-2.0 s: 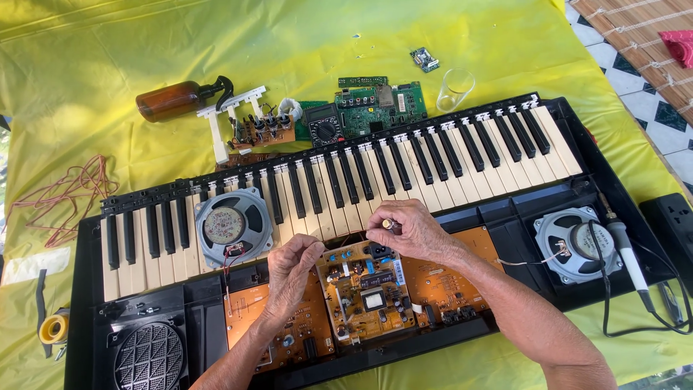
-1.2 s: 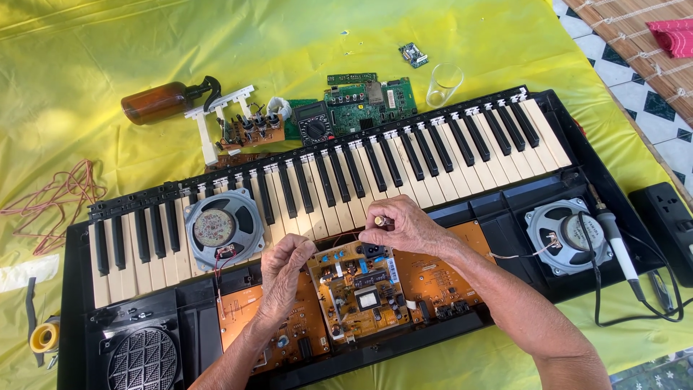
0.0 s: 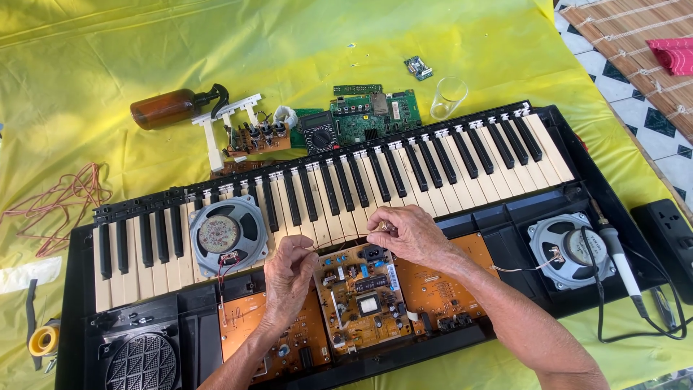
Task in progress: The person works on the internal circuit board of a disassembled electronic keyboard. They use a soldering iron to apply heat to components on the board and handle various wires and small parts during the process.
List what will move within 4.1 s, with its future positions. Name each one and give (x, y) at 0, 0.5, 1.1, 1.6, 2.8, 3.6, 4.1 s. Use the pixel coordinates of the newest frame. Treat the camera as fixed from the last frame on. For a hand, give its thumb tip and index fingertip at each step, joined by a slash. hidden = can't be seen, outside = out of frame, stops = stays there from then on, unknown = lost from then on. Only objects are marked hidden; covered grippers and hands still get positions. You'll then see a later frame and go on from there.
small screwdriver with clear handle and brass cap: (388, 229) (387, 227) (387, 227) (388, 225) (399, 219) (415, 324) (385, 342)
left hand: (311, 256)/(309, 248) (317, 260)/(316, 253) (307, 264)/(312, 259) (308, 263)/(307, 257) (315, 253)/(311, 259) (323, 303)/(328, 298) (310, 337)/(315, 324)
right hand: (369, 238)/(371, 232) (368, 235)/(373, 233) (372, 230)/(375, 233) (371, 227)/(373, 229) (376, 215)/(376, 219) (409, 341)/(403, 327) (378, 360)/(377, 343)

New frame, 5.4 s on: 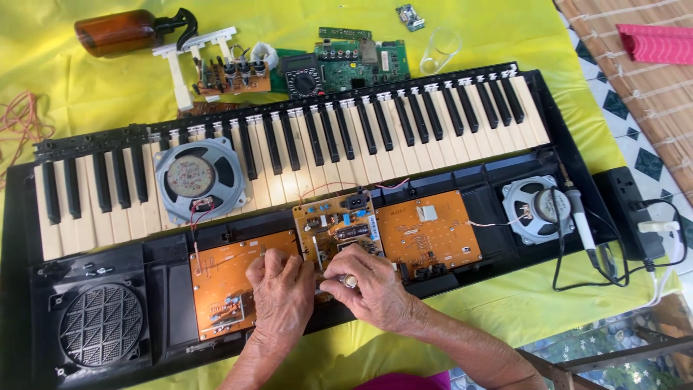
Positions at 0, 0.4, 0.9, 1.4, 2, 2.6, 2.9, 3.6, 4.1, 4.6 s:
small screwdriver with clear handle and brass cap: (338, 281) (341, 279) (343, 283) (373, 275) (383, 268) (377, 273) (378, 270) (371, 275) (346, 296) (349, 307)
left hand: (305, 270)/(304, 277) (303, 270)/(306, 276) (304, 268)/(306, 275) (295, 269)/(304, 280) (298, 269)/(304, 281) (310, 263)/(310, 267) (305, 263)/(310, 267) (309, 264)/(313, 268) (325, 282)/(332, 271) (346, 295)/(349, 283)
right hand: (320, 284)/(330, 275) (320, 283)/(332, 276) (323, 288)/(333, 278) (354, 280)/(358, 274) (370, 270)/(374, 264) (362, 276)/(366, 271) (362, 272)/(368, 266) (355, 277)/(360, 273) (335, 322)/(345, 313) (342, 321)/(348, 315)

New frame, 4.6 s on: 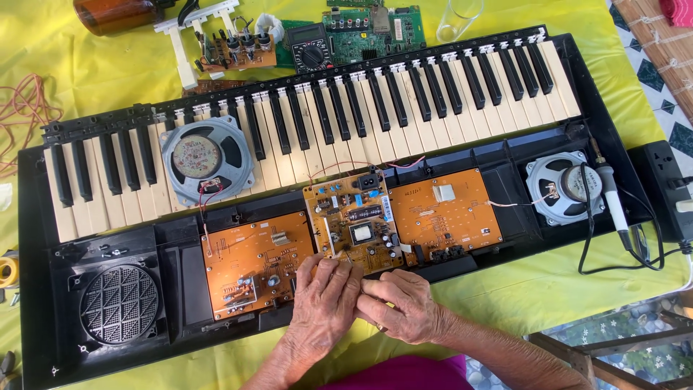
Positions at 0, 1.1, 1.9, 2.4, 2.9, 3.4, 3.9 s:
small screwdriver with clear handle and brass cap: (360, 288) (371, 290) (374, 288) (376, 296) (375, 297) (373, 296) (370, 291)
left hand: (357, 277)/(359, 264) (365, 282)/(359, 267) (370, 285)/(363, 268) (371, 293)/(374, 271) (368, 289)/(371, 272) (366, 290)/(370, 270) (366, 299)/(365, 278)
right hand: (352, 302)/(358, 297) (371, 328)/(370, 305) (373, 322)/(374, 302) (369, 328)/(369, 305) (368, 328)/(367, 306) (373, 314)/(369, 310) (365, 320)/(364, 302)

